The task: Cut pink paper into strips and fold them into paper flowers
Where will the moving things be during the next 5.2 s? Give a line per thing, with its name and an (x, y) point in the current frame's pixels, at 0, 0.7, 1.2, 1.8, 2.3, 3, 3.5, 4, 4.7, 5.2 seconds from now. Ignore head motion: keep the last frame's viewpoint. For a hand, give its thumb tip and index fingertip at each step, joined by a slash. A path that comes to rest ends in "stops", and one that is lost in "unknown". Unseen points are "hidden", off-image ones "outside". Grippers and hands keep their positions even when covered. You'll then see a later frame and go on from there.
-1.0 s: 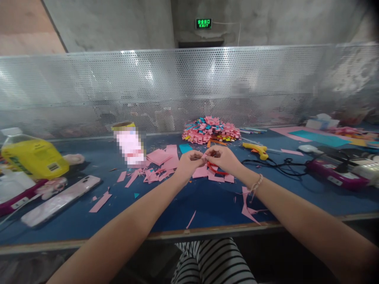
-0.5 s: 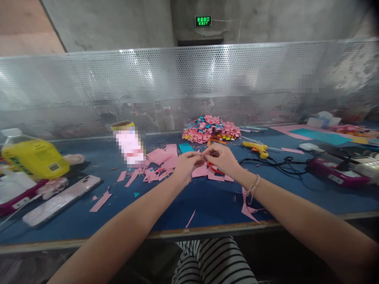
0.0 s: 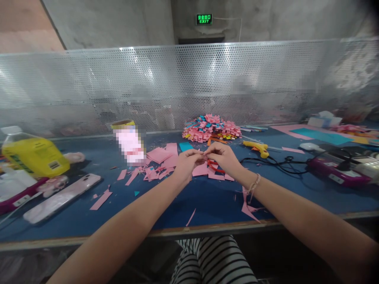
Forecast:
small folded pink paper piece: (204, 155) (206, 156) (206, 154) (205, 155) (206, 154) (206, 155) (207, 155) (203, 152) (198, 149) (186, 139)
red-handled scissors: (214, 166) (214, 166) (214, 166) (214, 166) (214, 166) (214, 166) (214, 166) (214, 166) (214, 163) (212, 153)
left hand: (204, 157)/(203, 155) (206, 154)/(204, 154) (207, 155)/(206, 154) (206, 155)/(204, 157) (208, 155)/(205, 158) (208, 155)/(204, 157) (207, 154)/(204, 156) (204, 151)/(205, 152) (199, 148)/(195, 147) (189, 141)/(187, 140)
right hand: (208, 156)/(205, 155) (210, 154)/(206, 157) (208, 153)/(210, 160) (207, 155)/(208, 160) (207, 154)/(209, 159) (208, 152)/(214, 159) (209, 154)/(213, 159) (212, 145)/(210, 152) (215, 165)/(220, 165) (206, 156)/(210, 159)

